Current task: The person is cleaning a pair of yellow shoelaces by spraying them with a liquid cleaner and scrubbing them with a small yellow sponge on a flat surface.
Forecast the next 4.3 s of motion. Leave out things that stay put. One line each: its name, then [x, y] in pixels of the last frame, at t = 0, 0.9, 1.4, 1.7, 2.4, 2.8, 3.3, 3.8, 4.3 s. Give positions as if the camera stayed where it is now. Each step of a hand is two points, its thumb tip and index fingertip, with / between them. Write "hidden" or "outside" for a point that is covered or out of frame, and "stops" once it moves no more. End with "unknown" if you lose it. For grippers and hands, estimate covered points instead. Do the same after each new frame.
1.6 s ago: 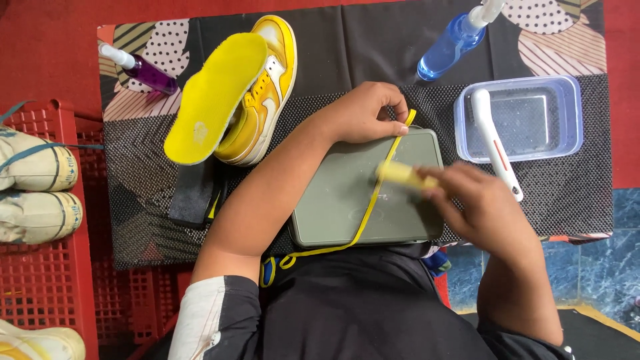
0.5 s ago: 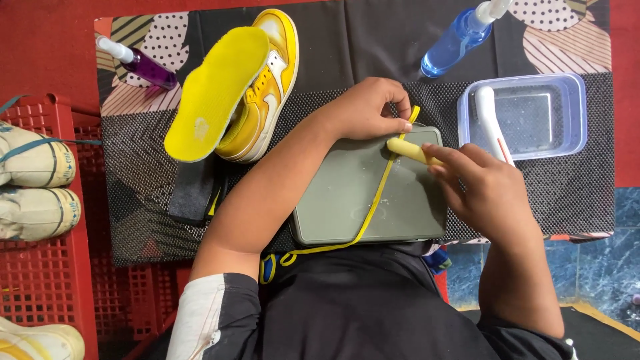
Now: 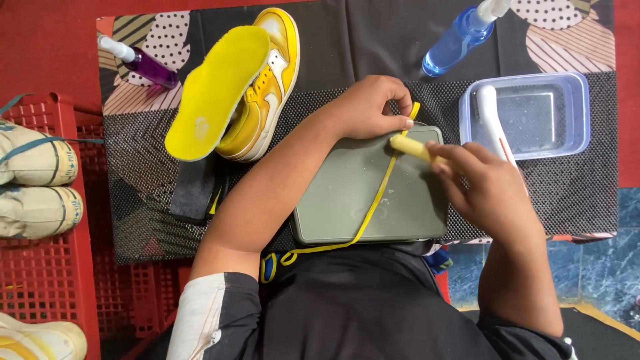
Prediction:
small yellow brush: [418, 150] [400, 195] [417, 157] [412, 159] [411, 160] [413, 157] [403, 190] [409, 172] [397, 202]
right hand: [438, 168]/[431, 148] [421, 206]/[404, 190] [438, 176]/[429, 154] [432, 181]/[420, 159] [435, 177]/[423, 154] [434, 174]/[424, 153] [427, 201]/[410, 183] [431, 186]/[419, 165] [418, 211]/[399, 195]

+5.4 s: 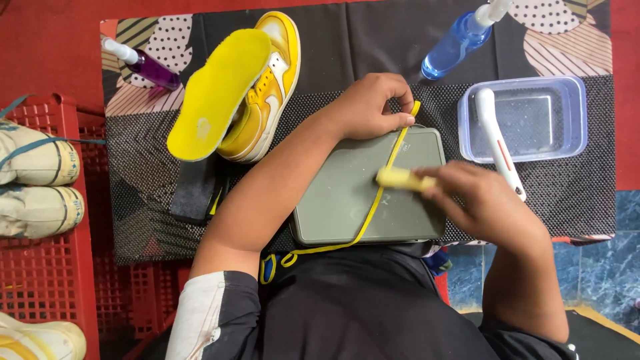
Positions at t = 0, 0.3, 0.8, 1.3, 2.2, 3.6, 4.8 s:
small yellow brush: [407, 180] [420, 150] [414, 158] [404, 185] [397, 200] [407, 178] [418, 150]
right hand: [429, 192]/[415, 175] [439, 168]/[432, 146] [432, 175]/[423, 154] [423, 199]/[412, 181] [419, 210]/[401, 194] [425, 193]/[413, 171] [437, 167]/[429, 146]

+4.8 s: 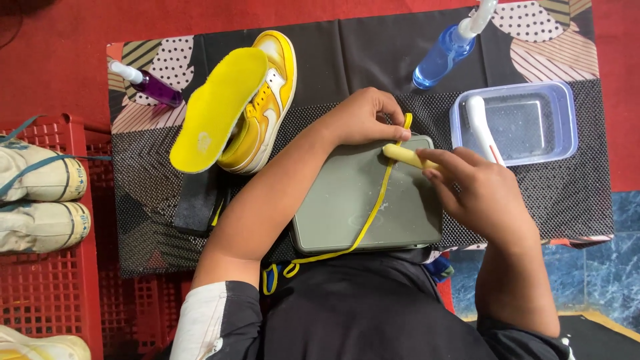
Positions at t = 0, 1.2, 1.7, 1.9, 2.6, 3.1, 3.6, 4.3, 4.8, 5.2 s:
small yellow brush: [411, 158] [404, 171] [398, 182] [400, 173] [409, 159] [394, 190] [395, 188] [402, 164] [390, 202] [402, 170]
yellow shoelace: [382, 195] [378, 197] [376, 199] [376, 197] [376, 198] [371, 201] [371, 200] [373, 201] [370, 212] [373, 201]
left hand: [411, 137]/[401, 136] [398, 138]/[397, 134] [399, 132]/[398, 129] [399, 133]/[395, 130] [401, 132]/[390, 131] [402, 129]/[392, 126] [400, 140]/[392, 139] stops
right hand: [430, 174]/[421, 154] [416, 187]/[414, 173] [421, 197]/[410, 181] [419, 189]/[409, 171] [430, 175]/[421, 155] [416, 201]/[401, 184] [415, 200]/[401, 183] [420, 181]/[412, 158] [412, 212]/[394, 195] [428, 184]/[414, 163]

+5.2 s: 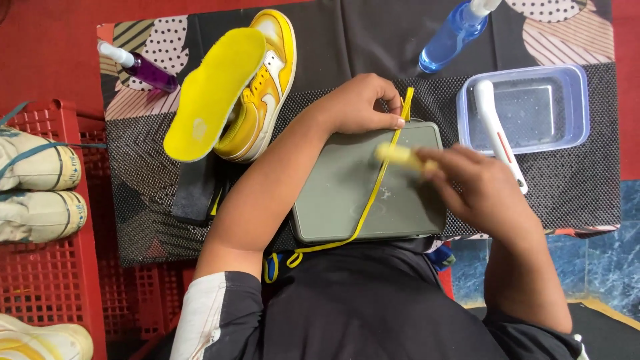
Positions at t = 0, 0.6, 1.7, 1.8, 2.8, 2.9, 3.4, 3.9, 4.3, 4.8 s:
small yellow brush: [406, 158] [398, 185] [405, 177] [413, 159] [408, 166] [414, 145] [400, 180] [405, 170] [416, 151] [402, 185]
right hand: [432, 173]/[419, 151] [422, 195]/[404, 180] [434, 188]/[419, 169] [434, 177]/[425, 158] [433, 183]/[419, 160] [433, 164]/[425, 142] [421, 195]/[410, 175] [431, 187]/[415, 163] [435, 171]/[428, 148] [426, 198]/[410, 180]

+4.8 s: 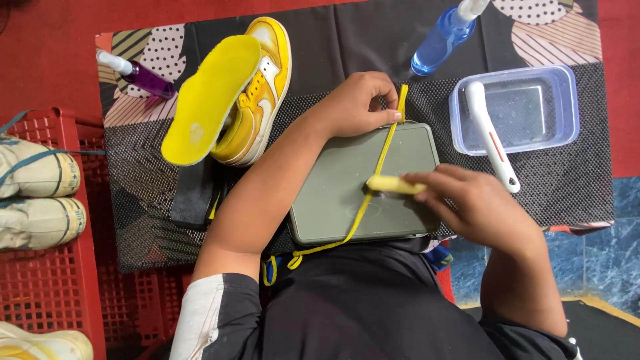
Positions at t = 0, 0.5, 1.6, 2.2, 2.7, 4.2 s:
small yellow brush: [397, 185] [526, 135] [546, 128] [539, 131] [527, 141] [554, 139]
right hand: [421, 197]/[405, 180] [534, 154]/[536, 134] [552, 152]/[552, 138] [544, 153]/[547, 138] [524, 162]/[536, 142] [556, 158]/[564, 142]

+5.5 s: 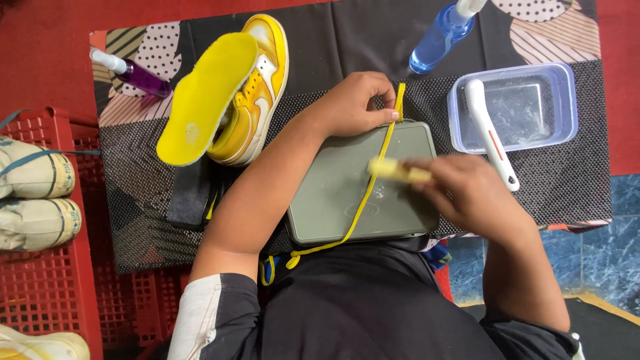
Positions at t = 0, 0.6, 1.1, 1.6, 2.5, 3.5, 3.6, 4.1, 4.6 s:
small yellow brush: [400, 171] [394, 179] [400, 154] [393, 182] [405, 150] [389, 184] [389, 185] [404, 154] [388, 197]
yellow shoelace: [370, 187] [370, 190] [370, 187] [369, 193] [370, 186] [371, 174] [372, 174] [369, 183] [371, 183]
left hand: [394, 111]/[391, 113] [397, 115]/[388, 117] [394, 124]/[388, 121] [394, 125]/[388, 123] [394, 126]/[382, 123] [399, 110]/[392, 110] [397, 118]/[389, 118] [395, 127]/[386, 127] [396, 127]/[385, 125]
right hand: [416, 186]/[404, 166] [406, 190]/[397, 175] [414, 169]/[405, 152] [408, 193]/[398, 177] [422, 164]/[412, 146] [401, 191]/[390, 181] [400, 191]/[389, 181] [419, 168]/[410, 147] [405, 207]/[389, 194]

